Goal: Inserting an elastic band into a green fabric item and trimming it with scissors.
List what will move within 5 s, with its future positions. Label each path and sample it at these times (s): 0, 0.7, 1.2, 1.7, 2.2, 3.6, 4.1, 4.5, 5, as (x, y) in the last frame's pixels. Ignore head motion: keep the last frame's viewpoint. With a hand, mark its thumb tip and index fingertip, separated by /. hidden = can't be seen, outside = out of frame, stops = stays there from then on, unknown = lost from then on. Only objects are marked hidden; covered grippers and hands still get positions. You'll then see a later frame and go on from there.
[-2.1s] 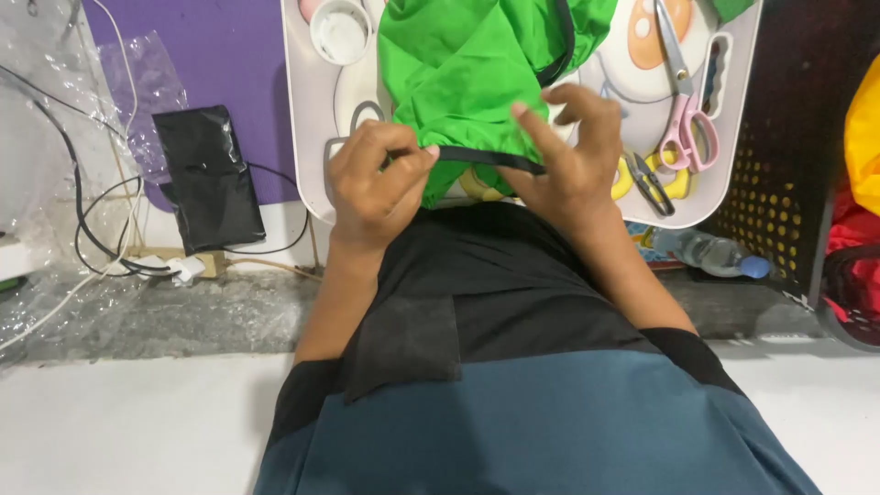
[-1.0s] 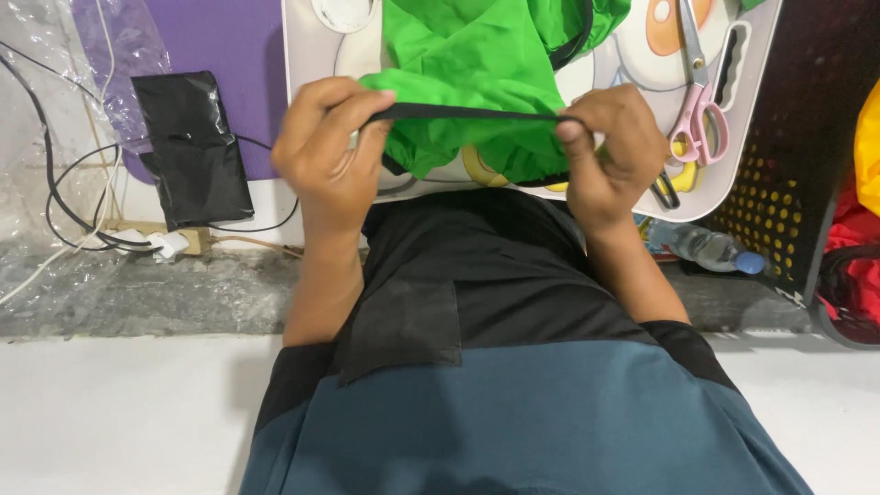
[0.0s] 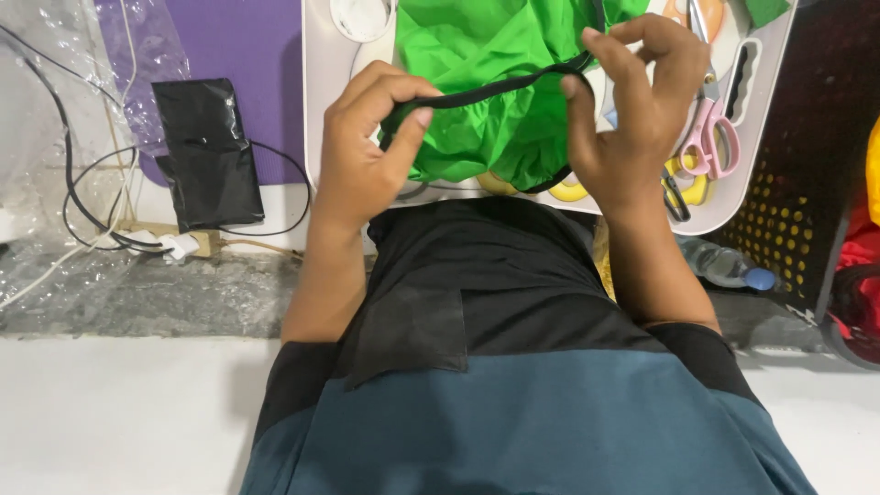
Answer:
green fabric cover with black elastic edge: (488, 89) (499, 80) (496, 82) (491, 97) (488, 94) (484, 88) (442, 93) (464, 94) (472, 94)
left hand: (427, 118)/(438, 101) (403, 100)/(401, 129) (416, 116)/(423, 113) (427, 123)/(433, 144) (395, 114)/(407, 135) (426, 150)/(397, 160) (446, 161)/(427, 159) (411, 136)/(409, 144) (396, 134)/(398, 151)
right hand: (568, 69)/(588, 32) (611, 85)/(607, 106) (587, 96)/(586, 104) (617, 91)/(615, 89) (640, 83)/(638, 81) (545, 114)/(548, 116) (558, 117)/(580, 123) (625, 100)/(630, 113) (641, 92)/(644, 113)

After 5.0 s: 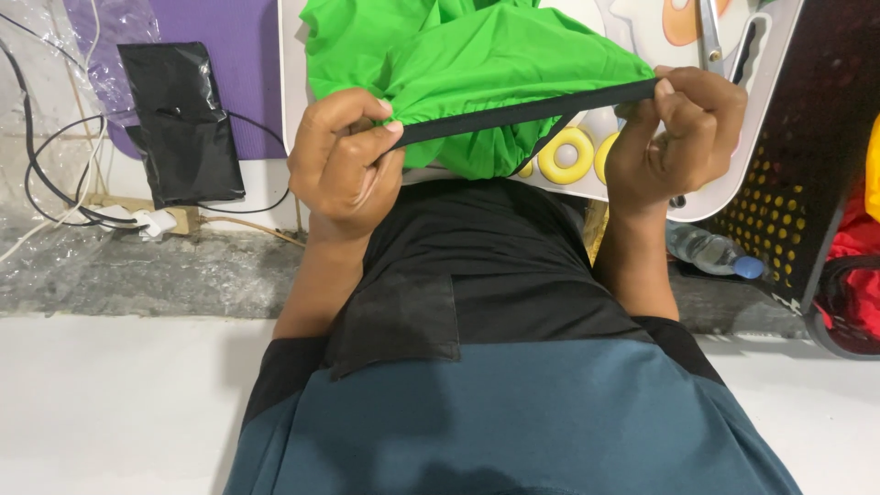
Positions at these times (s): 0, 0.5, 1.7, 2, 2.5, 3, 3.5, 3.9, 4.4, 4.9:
green fabric cover with black elastic edge: (474, 76) (457, 76) (453, 80) (458, 68) (463, 73) (467, 76) (462, 78) (459, 80) (444, 83) (449, 84)
left hand: (392, 116)/(394, 136) (465, 130)/(455, 116) (436, 128)/(450, 102) (451, 127)/(481, 108) (433, 113)/(435, 124) (427, 120)/(434, 141) (402, 113)/(412, 132) (419, 129)/(431, 116) (443, 108)/(444, 119) (424, 101)/(424, 136)
right hand: (653, 81)/(656, 104) (593, 92)/(592, 71) (578, 75)/(577, 64) (502, 117)/(513, 94) (564, 102)/(572, 110) (602, 109)/(610, 117) (620, 107)/(631, 114) (629, 108)/(641, 111) (578, 84)/(584, 88) (608, 77)/(610, 76)

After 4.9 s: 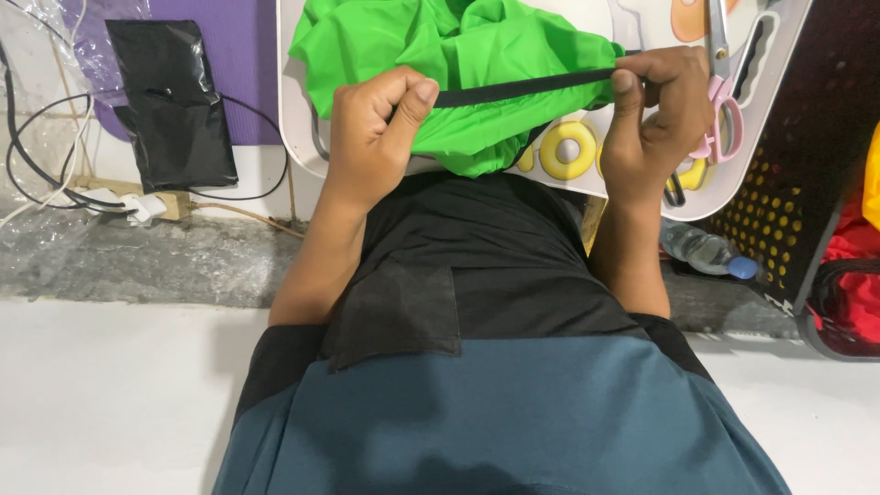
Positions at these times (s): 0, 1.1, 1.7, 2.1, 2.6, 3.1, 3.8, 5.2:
green fabric cover with black elastic edge: (457, 69) (478, 30) (492, 42) (489, 47) (470, 46) (466, 46) (494, 48) (470, 69)
small black thread snips: (674, 188) (674, 188) (674, 188) (674, 188) (674, 188) (674, 188) (674, 188) (616, 148)
left hand: (431, 84)/(428, 122) (406, 69)/(399, 68) (381, 72)/(377, 89) (372, 72)/(351, 98) (437, 89)/(438, 69) (459, 114)/(468, 85) (497, 147)/(492, 120) (474, 134)/(477, 121)
right hand: (619, 67)/(622, 67) (681, 57)/(689, 57) (726, 48)/(733, 79) (717, 54)/(718, 81) (607, 68)/(619, 65) (503, 131)/(527, 91) (542, 100)/(535, 107) (610, 184)/(620, 130)

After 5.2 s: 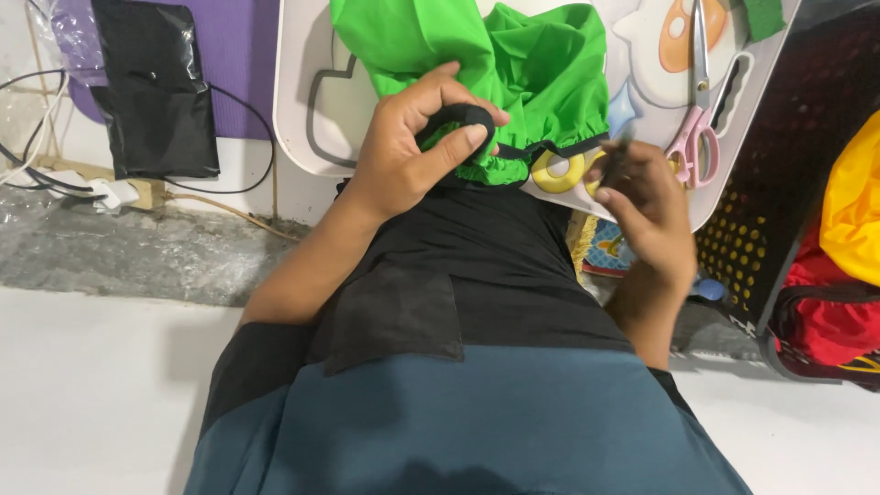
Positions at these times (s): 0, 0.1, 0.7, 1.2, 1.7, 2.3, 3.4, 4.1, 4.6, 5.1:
green fabric cover with black elastic edge: (481, 71) (486, 72) (492, 82) stops
small black thread snips: (615, 162) (593, 149) (534, 157) (530, 153) (530, 157) (534, 148) (525, 152) (523, 149) (524, 149) (516, 154)
left hand: (480, 137)/(484, 124) (492, 147)/(500, 130) (496, 153)/(500, 147) (494, 154)/(500, 147) (497, 163)/(495, 157) (493, 144)/(494, 131) (491, 164)/(488, 149) (489, 151)/(490, 143) stops
right hand: (599, 198)/(612, 147) (576, 190)/(580, 136) (522, 179)/(527, 146) (512, 168)/(524, 140) (513, 178)/(518, 148) (520, 168)/(525, 140) (511, 168)/(513, 150) (511, 164)/(518, 147) (518, 164)/(525, 148) (504, 170)/(515, 148)

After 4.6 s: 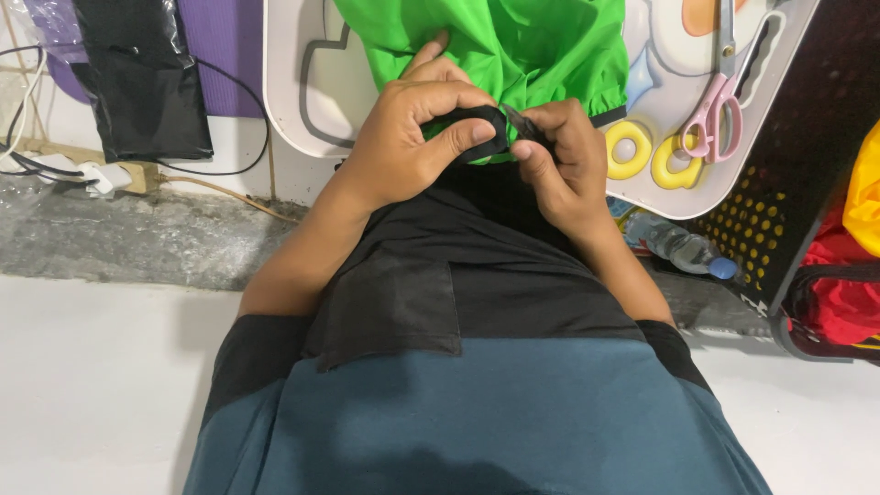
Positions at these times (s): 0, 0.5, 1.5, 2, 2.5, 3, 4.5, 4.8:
left hand: (492, 133)/(494, 123) (489, 136)/(491, 120) (487, 148)/(489, 130) (484, 154)/(486, 136) (485, 153)/(486, 134) (476, 136)/(479, 127) (491, 132)/(492, 120) (489, 130)/(488, 119)
right hand: (519, 144)/(528, 126) (504, 150)/(517, 127) (505, 158)/(510, 129) (519, 155)/(524, 126) (522, 150)/(530, 124) (530, 138)/(538, 114) (510, 145)/(523, 114) (517, 142)/(529, 119)

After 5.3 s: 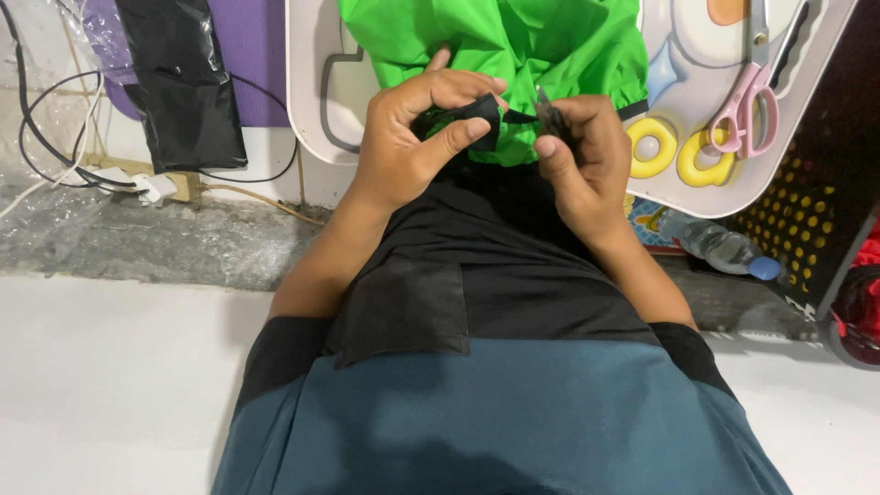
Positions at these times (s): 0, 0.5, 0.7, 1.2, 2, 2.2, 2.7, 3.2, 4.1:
small black thread snips: (551, 120) (539, 121) (528, 119) (540, 120) (566, 105) (550, 126) (554, 142) (543, 143) (545, 141)
left hand: (490, 132)/(471, 126) (483, 112)/(458, 108) (488, 116)/(466, 113) (492, 130)/(495, 115) (488, 122)/(496, 107) (497, 127)/(503, 121) (489, 116)/(481, 121) (486, 114)/(460, 132) (484, 127)/(464, 131)
right hand: (543, 139)/(551, 117) (529, 142)/(538, 118) (518, 139)/(528, 115) (530, 138)/(536, 111) (555, 126)/(569, 99) (517, 147)/(541, 97) (517, 146)/(544, 138) (524, 159)/(540, 129) (531, 154)/(547, 129)

